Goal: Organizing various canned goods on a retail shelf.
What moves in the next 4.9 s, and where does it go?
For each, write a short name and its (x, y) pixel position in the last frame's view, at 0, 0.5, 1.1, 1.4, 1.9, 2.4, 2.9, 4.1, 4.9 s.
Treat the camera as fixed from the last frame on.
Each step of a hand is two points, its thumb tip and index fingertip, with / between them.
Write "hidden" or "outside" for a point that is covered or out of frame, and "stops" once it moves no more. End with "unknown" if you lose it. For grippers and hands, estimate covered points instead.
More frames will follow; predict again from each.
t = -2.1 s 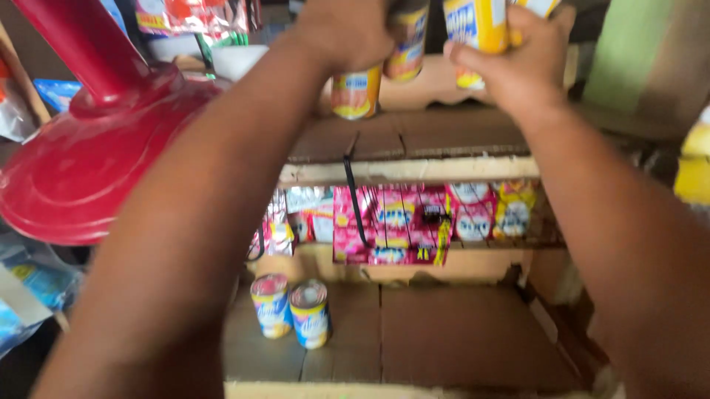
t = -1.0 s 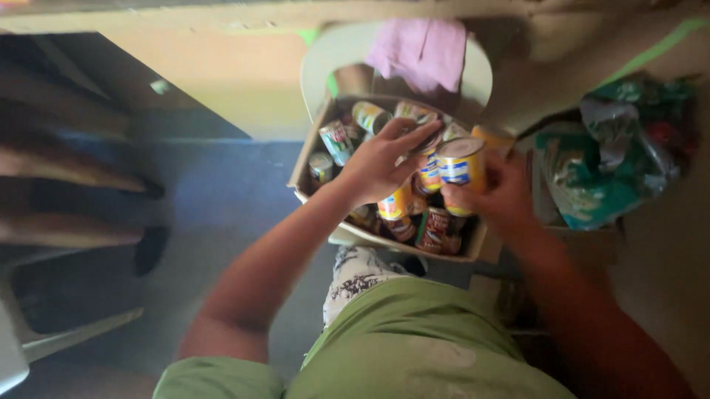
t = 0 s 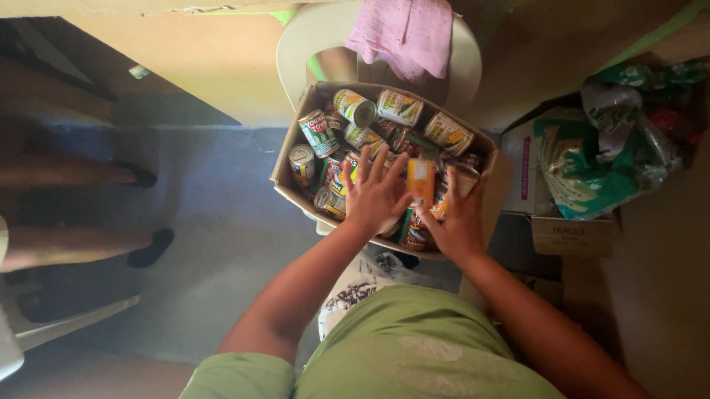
yellow Argentina can: (420, 182) (412, 196) stops
yellow Argentina can: (455, 186) (442, 222) stops
left hand: (413, 195)/(403, 154) (414, 211)/(407, 163) (388, 189)/(369, 146) (285, 62)/(217, 21) outside outside outside unknown
right hand: (419, 208)/(454, 168) (439, 206)/(460, 165) (441, 189)/(478, 155) (419, 160)/(457, 121) (265, 22)/outside outside outside unknown

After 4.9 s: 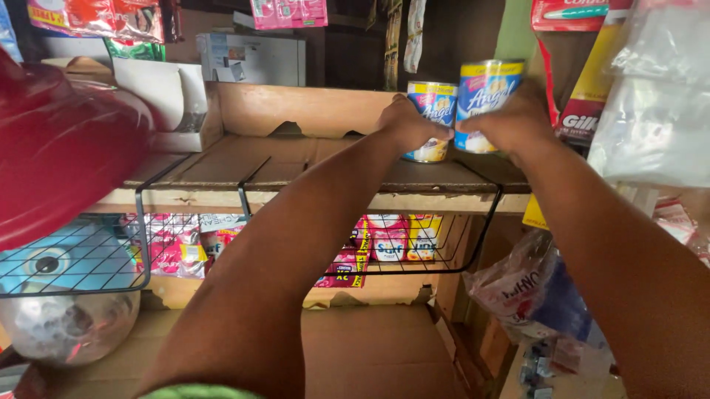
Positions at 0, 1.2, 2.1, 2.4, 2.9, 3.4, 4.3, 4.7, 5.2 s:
yellow Argentina can: outside outside outside outside outside outside outside outside (366, 380)
yellow Argentina can: outside outside outside outside outside outside outside outside (332, 385)
blue Angel evaporated milk can: (486, 106) (471, 130) (469, 127) (470, 129) (471, 135) hidden hidden hidden hidden
blue Angel evaporated milk can: (429, 121) (438, 127) (446, 123) hidden hidden hidden hidden hidden hidden
left hand: (449, 138)/(408, 109) (439, 132)/(438, 93) (437, 152)/(443, 141) (441, 152)/(451, 140) unknown
right hand: (464, 128)/(486, 103) (463, 145)/(488, 93) (465, 147)/(491, 86) (468, 146)/(495, 95) (470, 135)/(490, 108) (406, 300)/(400, 287) outside outside (380, 373)/(361, 367)

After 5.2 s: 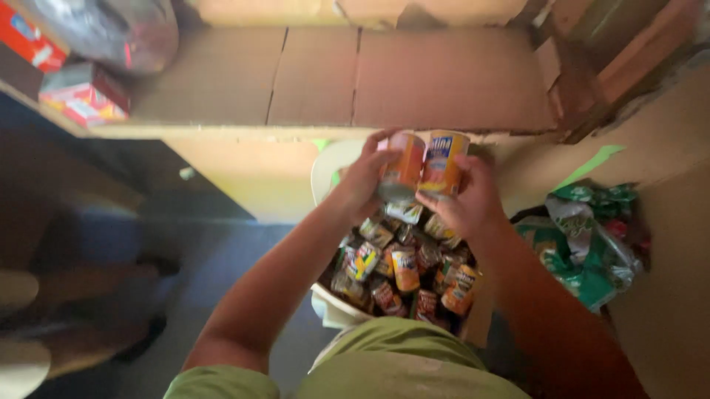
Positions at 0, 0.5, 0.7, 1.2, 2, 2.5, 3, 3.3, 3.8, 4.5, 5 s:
yellow Argentina can: (443, 163) (455, 111) (458, 107) (478, 94) (491, 95) (492, 48) (457, 57) (469, 54) (501, 55) (542, 15) (542, 9)
yellow Argentina can: (402, 164) (390, 100) (396, 99) (410, 93) (436, 112) (441, 105) (442, 112) (447, 110) (470, 108) (508, 72) (514, 60)
left hand: (395, 150)/(397, 129) (402, 117)/(384, 69) (409, 125)/(397, 83) (420, 120)/(400, 80) (437, 131)/(428, 91) (442, 130)/(434, 98) (440, 126)/(437, 95) (449, 128)/(444, 98) (462, 117)/(463, 95) (497, 81)/(491, 74) (504, 73)/(499, 56)
right hand: (463, 157)/(437, 150) (440, 124)/(467, 95) (442, 131)/(469, 95) (469, 118)/(525, 74) (475, 112)/(509, 85) (477, 75)/(495, 53) (444, 100)/(466, 63) (452, 98)/(471, 65) (478, 96)/(495, 73) (511, 62)/(535, 37) (512, 47)/(530, 41)

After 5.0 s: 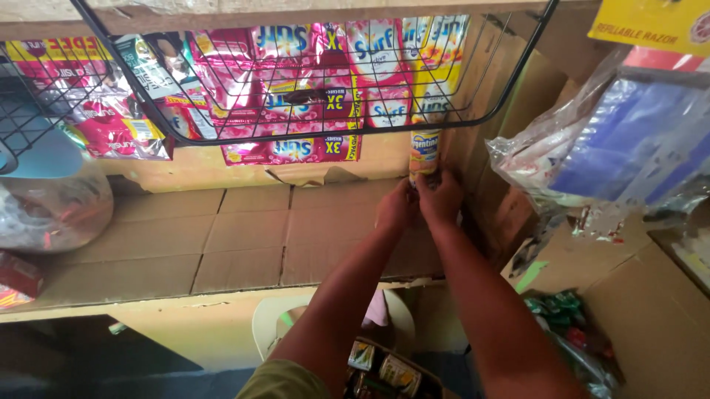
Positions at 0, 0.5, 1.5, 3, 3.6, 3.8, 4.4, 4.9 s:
yellow Argentina can: (425, 149) (435, 145) (439, 139) hidden hidden hidden (451, 126) (451, 126)
yellow Argentina can: (419, 185) (425, 180) (435, 170) hidden hidden hidden (446, 162) (446, 162)
yellow Argentina can: hidden hidden hidden (376, 397) (384, 391) (386, 387) (366, 224) (370, 201)
yellow Argentina can: hidden hidden hidden outside outside outside (417, 230) (421, 198)
left hand: (418, 194)/(411, 179) (420, 187)/(415, 180) (432, 181)/(417, 151) outside/(368, 375) outside/(377, 371) outside/(379, 374) (379, 227)/(362, 203) (384, 218)/(357, 196)
right hand: (417, 174)/(432, 166) (420, 168)/(438, 160) (426, 193)/(444, 176) outside/(435, 370) outside outside/(449, 395) (423, 227)/(439, 218) (414, 218)/(438, 208)

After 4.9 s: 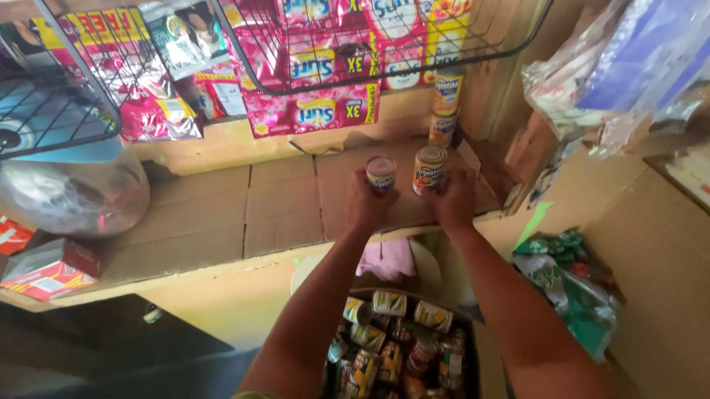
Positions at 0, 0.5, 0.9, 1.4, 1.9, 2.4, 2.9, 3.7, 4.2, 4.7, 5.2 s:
yellow Argentina can: (380, 177) (390, 181) (390, 169) (420, 105) (428, 103) stops
yellow Argentina can: (428, 171) (432, 148) (426, 136) (430, 140) (431, 135) hidden hidden hidden hidden hidden hidden
white and yellow Young's Town can: (356, 310) (356, 310) (356, 310) (356, 310) (356, 310) (356, 310) (356, 310) (356, 310) (356, 310) (360, 278) (375, 293)
white and yellow Young's Town can: (434, 317) (434, 317) (434, 317) (434, 317) (434, 317) (434, 317) (434, 317) (434, 317) (434, 317) (424, 282) (420, 280)
red and green sardine can: outside outside outside outside outside outside outside (425, 391) (420, 378) (431, 367) (431, 367)
yellow and green sardine can: (362, 372) (362, 372) (362, 372) (362, 372) (362, 372) (362, 372) (362, 372) (359, 348) (365, 355) stops
left hand: (394, 193)/(368, 175) (403, 200)/(375, 186) (400, 187)/(379, 173) (428, 120)/(412, 112) (434, 118)/(411, 114) (425, 133)/(401, 121) (406, 225)/(406, 219) (363, 356)/(357, 322) (364, 326)/(360, 298) (361, 286)/(364, 270) (368, 284)/(376, 287)
right hand: (421, 191)/(443, 180) (422, 171)/(428, 170) (419, 177)/(423, 152) (419, 176)/(423, 148) (418, 175)/(424, 139) (416, 173)/(427, 146) (417, 220)/(412, 208) (420, 386)/(422, 362) (419, 376)/(416, 357) (431, 295)/(429, 269) (425, 297)/(427, 272)

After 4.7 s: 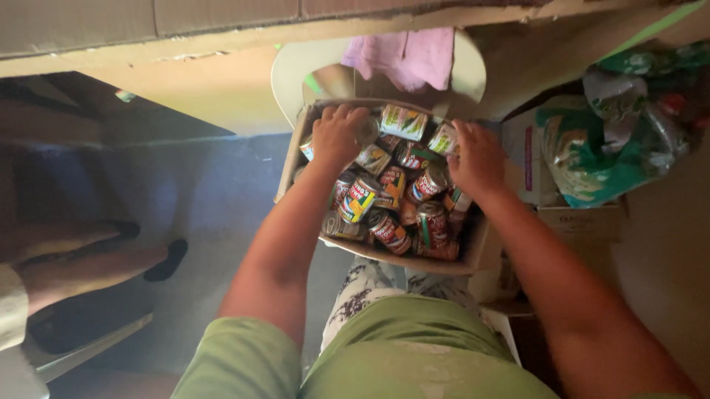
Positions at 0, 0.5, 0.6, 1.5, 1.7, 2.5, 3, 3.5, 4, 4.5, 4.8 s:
white and yellow Young's Town can: (359, 127) (380, 157) (380, 163) outside outside outside outside outside hidden hidden hidden
white and yellow Young's Town can: (447, 140) (443, 136) (444, 139) outside outside outside outside outside hidden hidden hidden
white and yellow Young's Town can: (403, 122) (403, 122) (403, 122) (403, 122) (403, 122) (403, 122) (403, 122) (403, 122) (403, 122) (387, 111) (387, 107)
left hand: (360, 134)/(366, 112) (371, 137)/(380, 139) (371, 138)/(389, 146) outside outside outside outside outside outside (326, 138)/(304, 114) (309, 167)/(299, 148)
right hand: (450, 155)/(456, 121) (441, 156)/(452, 124) (437, 154)/(455, 120) outside outside outside outside outside outside (403, 134)/(398, 108) (395, 132)/(398, 93)

